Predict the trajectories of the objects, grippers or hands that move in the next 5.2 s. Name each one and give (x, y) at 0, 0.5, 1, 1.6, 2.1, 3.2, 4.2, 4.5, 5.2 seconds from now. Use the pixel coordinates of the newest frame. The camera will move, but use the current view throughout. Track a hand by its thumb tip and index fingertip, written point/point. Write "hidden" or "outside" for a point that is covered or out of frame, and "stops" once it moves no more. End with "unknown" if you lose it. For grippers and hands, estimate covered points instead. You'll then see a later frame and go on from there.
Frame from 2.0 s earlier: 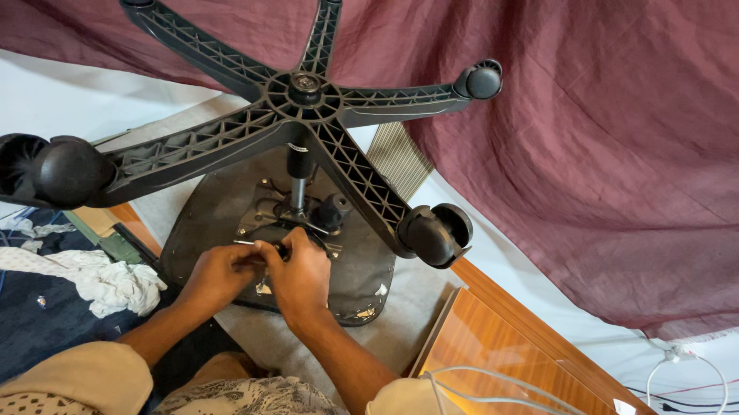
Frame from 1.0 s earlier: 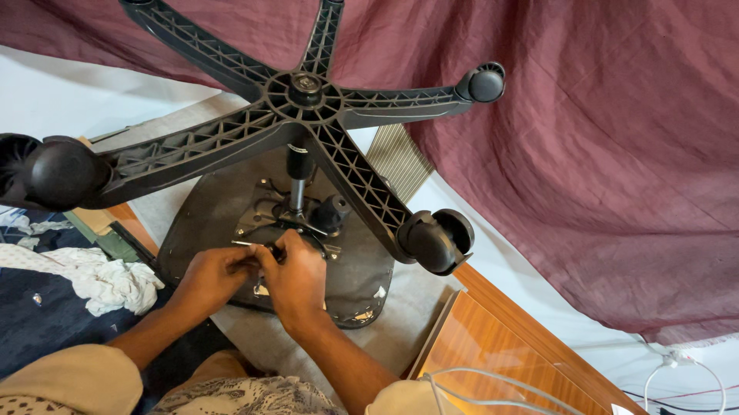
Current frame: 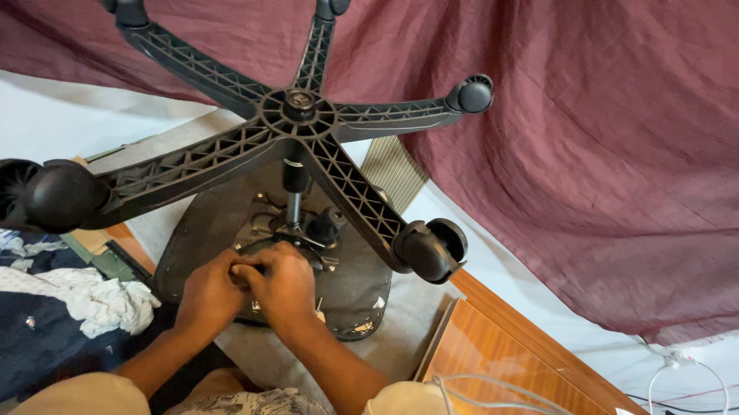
small black stubby screwdriver: (249, 273) (259, 269) (264, 275) (261, 268) (260, 272) (251, 276) stops
left hand: (255, 279)/(246, 257) (258, 277)/(254, 242) (259, 278)/(257, 256) (250, 270)/(260, 252) (262, 279)/(263, 256) (256, 295)/(260, 261) (257, 277)/(264, 254) (244, 278)/(253, 253) (253, 281)/(252, 258)
right hand: (240, 270)/(247, 260) (243, 268)/(255, 259) (254, 277)/(261, 263) (246, 268)/(250, 255) (256, 272)/(261, 260) (241, 283)/(250, 262) (247, 275)/(250, 256) stops

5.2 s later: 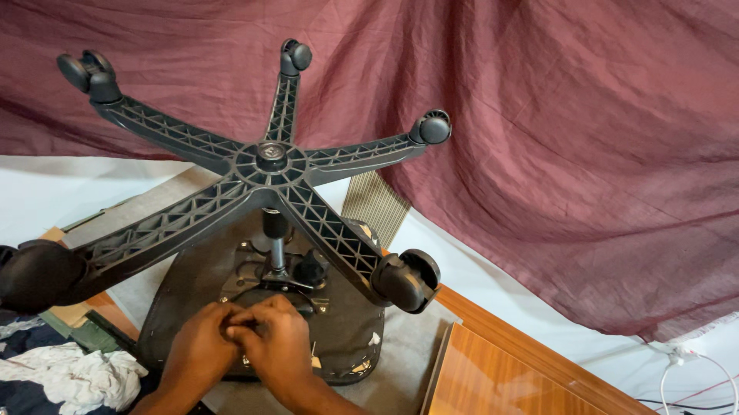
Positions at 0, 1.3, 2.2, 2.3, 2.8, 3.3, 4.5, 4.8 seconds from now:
small black stubby screwdriver: (245, 326) (231, 334) (234, 317) (232, 319) (243, 324) (241, 316) (234, 326) (236, 337)
left hand: (245, 332)/(242, 309) (233, 341)/(245, 287) (230, 328)/(249, 290) (226, 333)/(245, 288) (241, 337)/(251, 298) (240, 336)/(256, 297) (233, 338)/(249, 306) (236, 341)/(251, 314)
right hand: (236, 329)/(237, 313) (222, 327)/(226, 313) (220, 313)/(229, 299) (221, 314)/(227, 299) (237, 325)/(242, 304) (232, 319)/(247, 295) (223, 327)/(233, 311) (219, 330)/(232, 318)

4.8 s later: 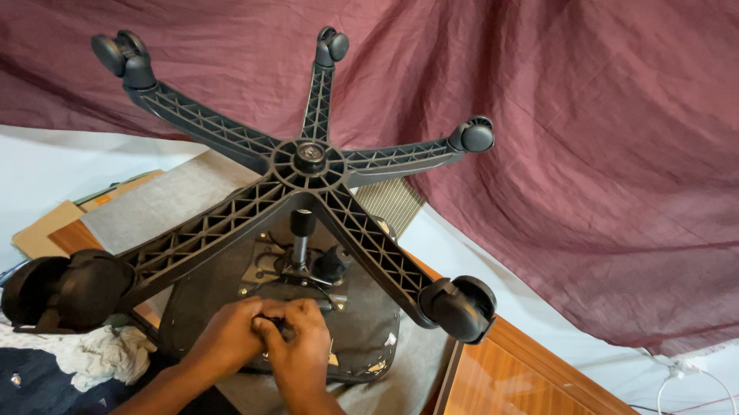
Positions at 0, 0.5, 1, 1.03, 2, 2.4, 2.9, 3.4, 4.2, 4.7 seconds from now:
left hand: (270, 330)/(283, 305) (266, 320)/(274, 297) (263, 325)/(273, 298) (264, 326)/(272, 297) (265, 330)/(273, 300) (261, 335)/(272, 293) (257, 334)/(272, 289) (263, 331)/(271, 309) (260, 330)/(260, 286) (268, 329)/(274, 298)

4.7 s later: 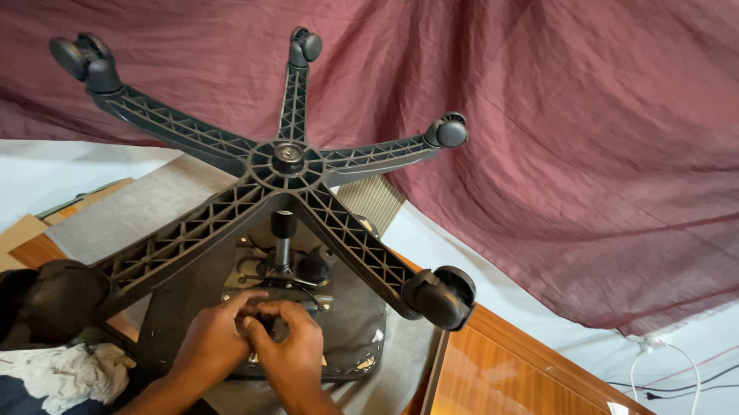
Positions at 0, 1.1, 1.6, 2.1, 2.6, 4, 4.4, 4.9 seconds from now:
small black stubby screwdriver: (261, 323) (252, 322) (244, 330) (249, 325) (260, 321) (253, 325) (247, 325) (256, 322)
left hand: (257, 330)/(262, 299) (258, 328)/(252, 307) (240, 335)/(252, 310) (245, 332)/(255, 303) (249, 330)/(252, 295) (253, 340)/(257, 309) (252, 330)/(252, 308) (259, 331)/(261, 305)
right hand: (253, 321)/(261, 308) (243, 326)/(253, 310) (233, 334)/(247, 317) (244, 327)/(256, 311) (252, 321)/(260, 309) (237, 327)/(252, 317) (234, 329)/(250, 315) (248, 317)/(264, 313)

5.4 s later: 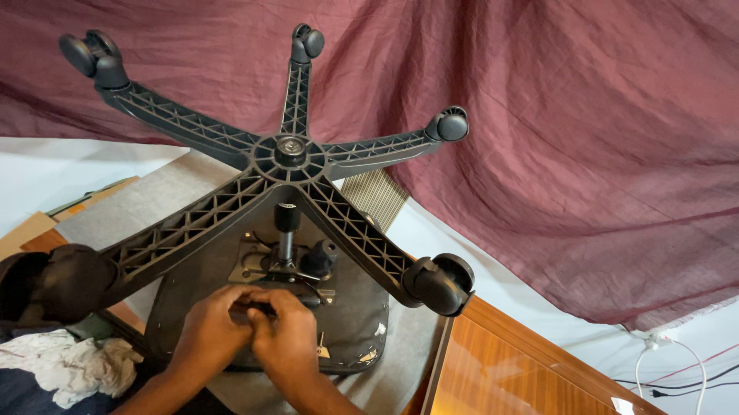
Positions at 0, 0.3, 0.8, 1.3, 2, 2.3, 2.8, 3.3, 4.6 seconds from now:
small black stubby screwdriver: (254, 310) (255, 316) (260, 314) (268, 314) (317, 328) (309, 325) (302, 336) (306, 348) (397, 337)
left hand: (250, 317)/(254, 292) (251, 330)/(262, 286) (259, 318)/(253, 272) (267, 324)/(259, 272) (264, 353)/(256, 344) (248, 358)/(238, 357) (256, 363)/(247, 347) (244, 338)/(241, 342) (309, 300)/(320, 291)
right hand: (249, 311)/(254, 298) (247, 312)/(254, 298) (251, 314)/(259, 296) (257, 317)/(269, 302) (307, 323)/(316, 311) (298, 324)/(305, 312) (285, 334)/(292, 322) (291, 344)/(298, 332) (389, 336)/(404, 320)

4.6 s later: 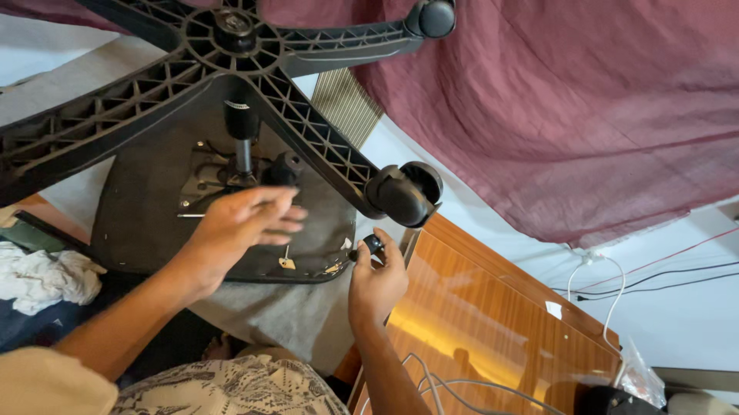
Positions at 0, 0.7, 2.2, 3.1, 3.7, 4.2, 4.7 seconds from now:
black office chair with five-wheel base: (236, 73) (233, 74) (220, 69) stops
small black stubby screwdriver: (369, 247) (365, 246) (362, 249) (357, 248) stops
left hand: (281, 207)/(292, 199) (335, 143)/(335, 167) (355, 249)/(355, 236) (351, 248)/(351, 240) (352, 248)/(352, 238) (351, 246)/(351, 231) (346, 244)/(339, 238)
right hand: (362, 245)/(377, 231) (357, 248)/(367, 232) (358, 249)/(359, 230) (351, 251)/(352, 230) (354, 254)/(355, 231) (348, 248)/(346, 231) (354, 251)/(344, 236)

